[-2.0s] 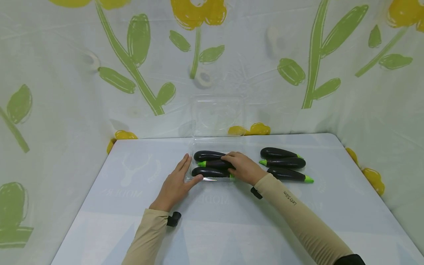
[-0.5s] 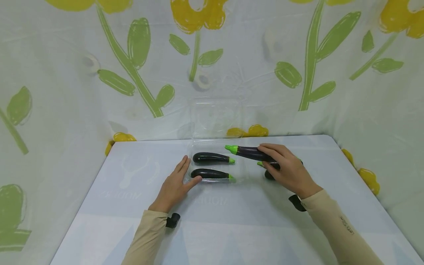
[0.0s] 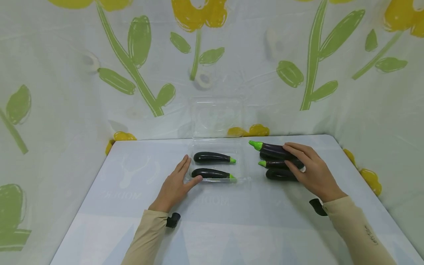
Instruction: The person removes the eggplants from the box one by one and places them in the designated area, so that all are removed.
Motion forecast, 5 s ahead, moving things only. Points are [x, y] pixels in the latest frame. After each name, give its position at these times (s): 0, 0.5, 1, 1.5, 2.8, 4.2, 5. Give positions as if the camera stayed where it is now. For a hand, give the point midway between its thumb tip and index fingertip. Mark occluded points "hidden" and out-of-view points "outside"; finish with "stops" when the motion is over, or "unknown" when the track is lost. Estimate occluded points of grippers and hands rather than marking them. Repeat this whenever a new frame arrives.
dark purple eggplant with green stem: [277, 151] [284, 165] [288, 183] [289, 184] stops
right hand: [285, 156] [293, 169] [296, 187] [297, 188] [295, 184] [249, 174] [221, 172]

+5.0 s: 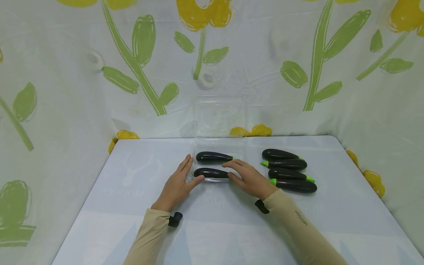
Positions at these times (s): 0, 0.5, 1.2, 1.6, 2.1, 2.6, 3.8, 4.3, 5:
dark purple eggplant with green stem: [215, 173] [215, 173] [215, 170] [215, 169] [215, 168] [217, 165] [264, 168] [283, 173] [290, 189]
right hand: [224, 172] [213, 169] [209, 171] [210, 170] [211, 169] [214, 166] [260, 170] [279, 175] [287, 191]

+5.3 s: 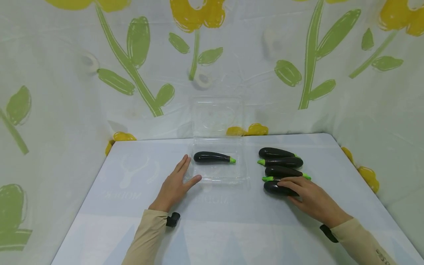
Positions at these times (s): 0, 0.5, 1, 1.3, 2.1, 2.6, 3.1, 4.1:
dark purple eggplant with green stem: [286, 190] [287, 193] [286, 193] [285, 193] [275, 193] stops
right hand: [284, 193] [285, 195] [282, 194] [281, 193] [265, 179] [244, 170] [227, 159] [207, 149]

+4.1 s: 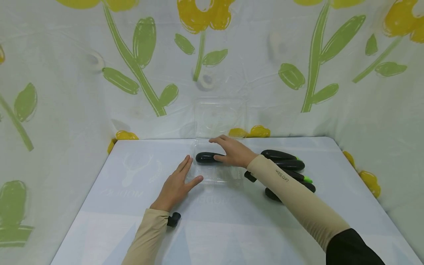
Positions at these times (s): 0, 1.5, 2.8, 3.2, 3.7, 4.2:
dark purple eggplant with green stem: [213, 158] [211, 159] [214, 146] [220, 141] [235, 135] [255, 134]
right hand: [210, 150] [205, 159] [209, 148] [216, 142] [233, 137] [252, 136]

